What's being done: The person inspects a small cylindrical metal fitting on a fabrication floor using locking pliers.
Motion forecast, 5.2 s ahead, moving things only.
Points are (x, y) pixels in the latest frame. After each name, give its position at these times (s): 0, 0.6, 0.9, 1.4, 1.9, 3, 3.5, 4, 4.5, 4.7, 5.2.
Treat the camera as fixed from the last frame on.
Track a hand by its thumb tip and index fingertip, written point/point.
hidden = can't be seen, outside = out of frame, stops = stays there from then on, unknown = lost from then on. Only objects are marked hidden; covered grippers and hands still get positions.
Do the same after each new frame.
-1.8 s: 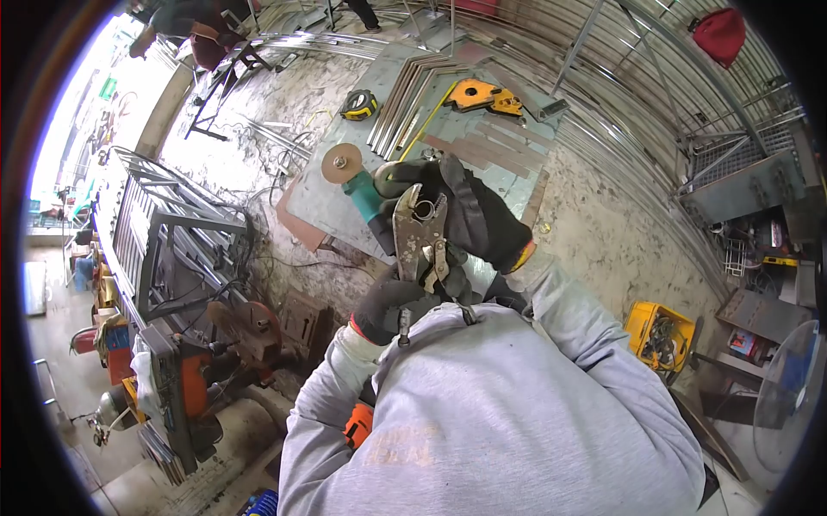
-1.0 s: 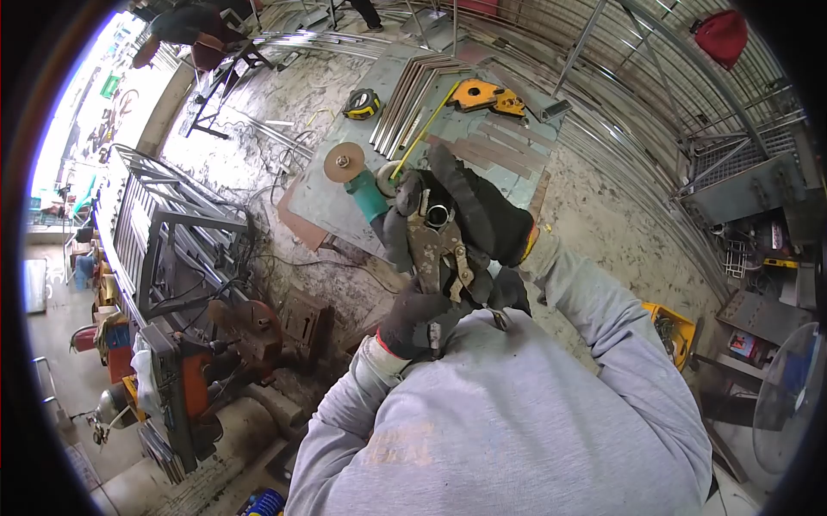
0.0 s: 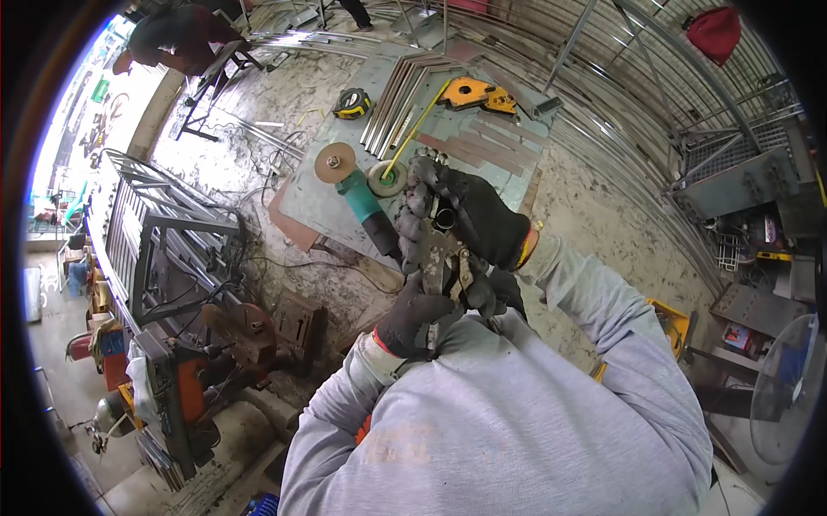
metal locking pliers: (443, 261) (431, 248) (428, 251) (402, 245) (389, 243) (430, 246) (433, 243) (434, 242) (445, 251) (446, 259) (441, 254)
small cylindrical metal fitting: (445, 218) (437, 210) (435, 211) (455, 162) (459, 163) (442, 207) (442, 201) (441, 208) (448, 206) stops
left hand: (456, 307)/(476, 277) (443, 302)/(465, 263) (443, 302)/(463, 251) (418, 299)/(440, 242) (401, 284)/(405, 253) (424, 291)/(441, 257) (443, 300)/(475, 247) (445, 287)/(443, 287) (443, 293)/(450, 278) (431, 316)/(439, 289) (457, 305)/(472, 280)
right hand: (434, 154)/(420, 188) (449, 202)/(422, 183) (451, 220)/(431, 174) (471, 166)/(464, 141) (478, 174)/(465, 153) (454, 217)/(425, 154) (462, 207)/(418, 153) (463, 137)/(402, 165) (447, 155)/(438, 193) (448, 156)/(437, 187) (448, 154)/(424, 182)

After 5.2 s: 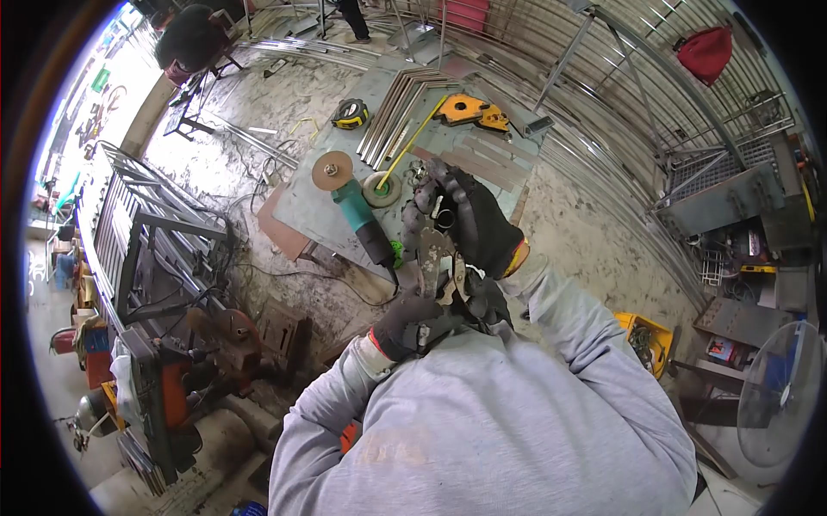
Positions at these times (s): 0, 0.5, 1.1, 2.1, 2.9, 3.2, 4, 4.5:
metal locking pliers: (438, 261) (442, 263) (442, 264) (424, 250) (425, 248) (427, 249) (428, 252) (433, 253)
small cylindrical metal fitting: (445, 219) (448, 223) (448, 225) (455, 183) (446, 193) (446, 209) stops
left hand: (451, 311)/(465, 287) (445, 323)/(476, 282) (456, 322)/(474, 295) (426, 300)/(446, 268) (420, 295)/(435, 267) (426, 299)/(445, 260) (431, 294)/(440, 243) (436, 301)/(448, 254)
right hand: (449, 165)/(425, 190) (445, 165)/(425, 189) (436, 171)/(423, 210) (468, 185)/(452, 165) (468, 198)/(455, 186) (466, 204)/(454, 180) (465, 209)/(455, 179) (458, 211)/(448, 185)

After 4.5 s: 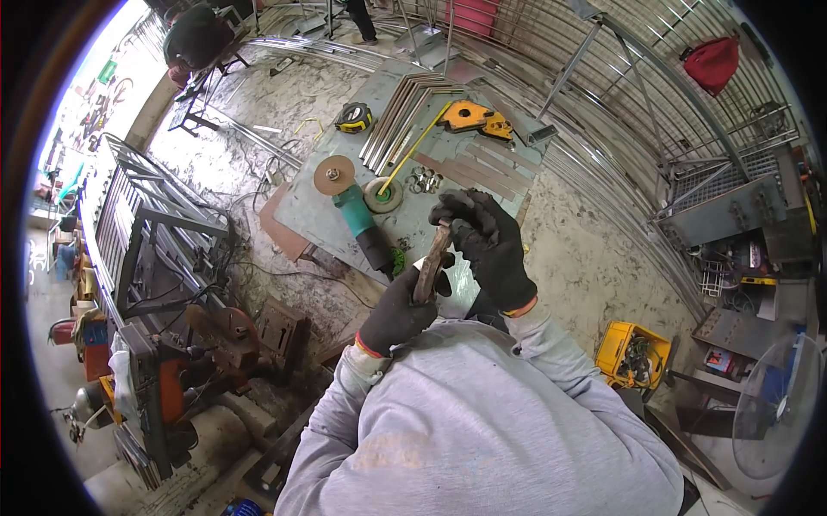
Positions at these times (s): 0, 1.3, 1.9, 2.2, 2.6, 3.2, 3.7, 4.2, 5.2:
small cylindrical metal fitting: (446, 223) (429, 226) (426, 224) (428, 226) (428, 226) (431, 230) (434, 233) (431, 228) (438, 230)
left hand: (433, 310)/(446, 264) (417, 308)/(436, 272) (418, 312)/(431, 282) (420, 311)/(436, 283) (419, 309)/(438, 282) (419, 313)/(441, 279) (425, 314)/(450, 281) (424, 316)/(444, 285) (427, 312)/(451, 286)
right hand: (457, 223)/(449, 196) (435, 229)/(428, 197) (432, 223)/(421, 196) (437, 224)/(423, 197) (439, 217)/(427, 197) (446, 218)/(429, 200) (450, 216)/(431, 200) (439, 223)/(425, 199) (459, 185)/(414, 198)

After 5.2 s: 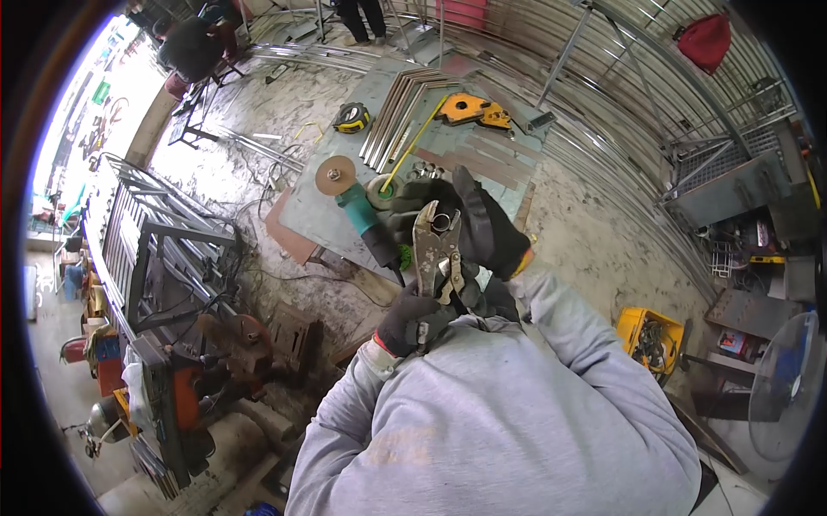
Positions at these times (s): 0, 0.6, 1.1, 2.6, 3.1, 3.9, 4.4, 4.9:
metal locking pliers: (435, 254) (439, 263) (442, 262) (427, 253) (433, 253) (443, 262) (424, 247) (411, 253)
small cylindrical metal fitting: (441, 222) (443, 223) (447, 223) (435, 211) (443, 211) (449, 218) (435, 201) (463, 194)
left hand: (434, 304)/(457, 277) (439, 301)/(452, 281) (449, 309)/(468, 277) (436, 306)/(452, 272) (436, 304)/(460, 270) (454, 314)/(479, 272) (419, 296)/(462, 259) (421, 308)/(425, 264)
right hand: (458, 175)/(414, 191) (433, 179)/(423, 209) (435, 182)/(430, 204) (452, 205)/(441, 192) (456, 155)/(413, 198) (431, 160)/(434, 195) (445, 188)/(428, 178) (482, 192)/(469, 182)

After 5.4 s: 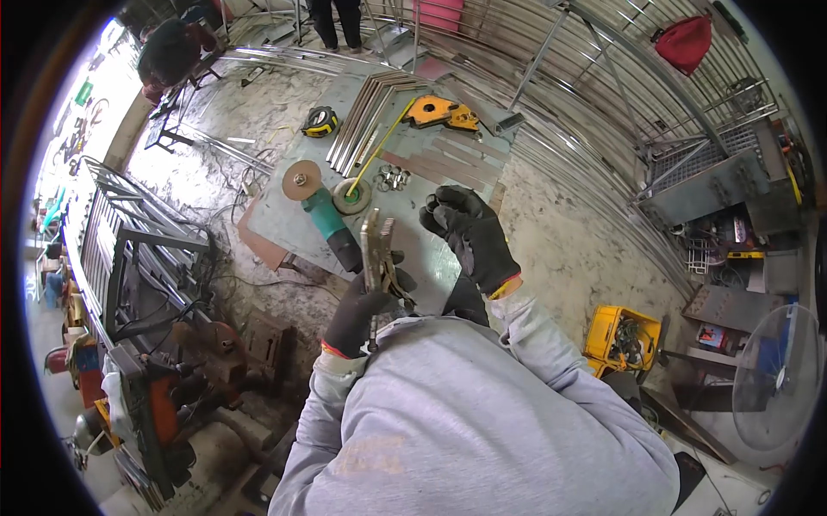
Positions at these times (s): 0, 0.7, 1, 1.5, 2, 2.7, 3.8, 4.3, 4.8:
metal locking pliers: (377, 261) (406, 263) (404, 265) (403, 265) (405, 265) (409, 280) (402, 284) (407, 288) (405, 281)
small cylindrical metal fitting: (432, 203) (419, 221) (418, 224) (415, 224) (420, 228) (426, 251) (411, 246) stops
left hand: (388, 295)/(400, 261) (419, 307)/(416, 270) (417, 305)/(416, 275) (408, 308)/(419, 267) (408, 306)/(419, 268) (412, 321)/(419, 297) (404, 320)/(418, 280) (403, 314)/(413, 271) (397, 319)/(410, 285)
right hand: (446, 206)/(440, 191) (421, 238)/(433, 190) (420, 238)/(430, 193) (417, 242)/(426, 200) (418, 245)/(422, 177) (392, 278)/(399, 267) (423, 258)/(398, 232) (429, 259)/(399, 237) (427, 282)/(388, 234)

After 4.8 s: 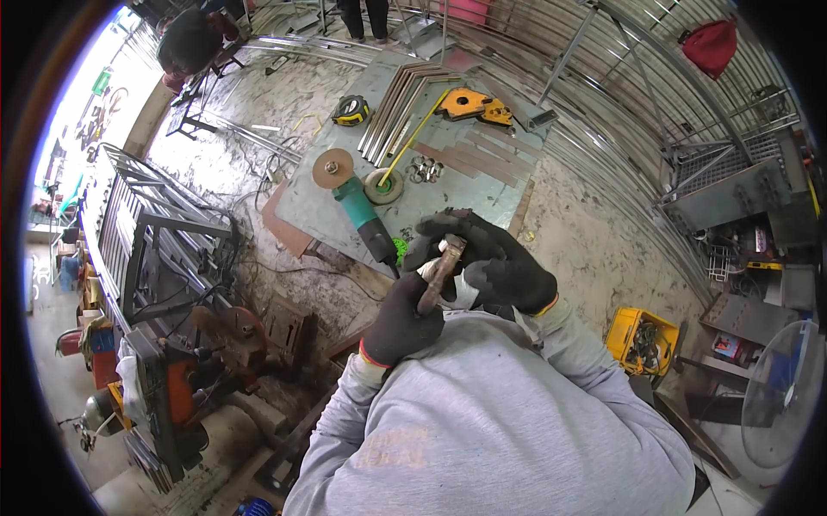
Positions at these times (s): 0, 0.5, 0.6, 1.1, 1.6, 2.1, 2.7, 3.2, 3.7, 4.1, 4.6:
metal locking pliers: (439, 275) (419, 263) (414, 257) (422, 257) (424, 249) (425, 259) (420, 259) (417, 262) (423, 251) (433, 255) (412, 262)
small cylindrical metal fitting: (448, 245) (454, 210) (460, 208) (459, 211) (487, 220) (535, 145) (512, 111) (509, 105) (509, 105) hidden hidden
left hand: (430, 313)/(444, 279) (434, 305)/(445, 260) (434, 303)/(440, 258) (432, 306)/(443, 259) (435, 277)/(445, 247) (441, 292)/(434, 279) (426, 281)/(435, 287) (423, 286)/(431, 291) (430, 268)/(436, 273) (446, 280)/(448, 282) (428, 303)/(421, 291)
right hand: (469, 278)/(430, 227) (462, 224)/(460, 196) (465, 222)/(465, 195) (464, 222)/(459, 195) (482, 231)/(487, 218) (531, 148)/(537, 133) (517, 119)/(521, 111) (518, 119)/(522, 107) (533, 133)/(534, 123) (521, 131)/(521, 128) (524, 128)/(527, 116)

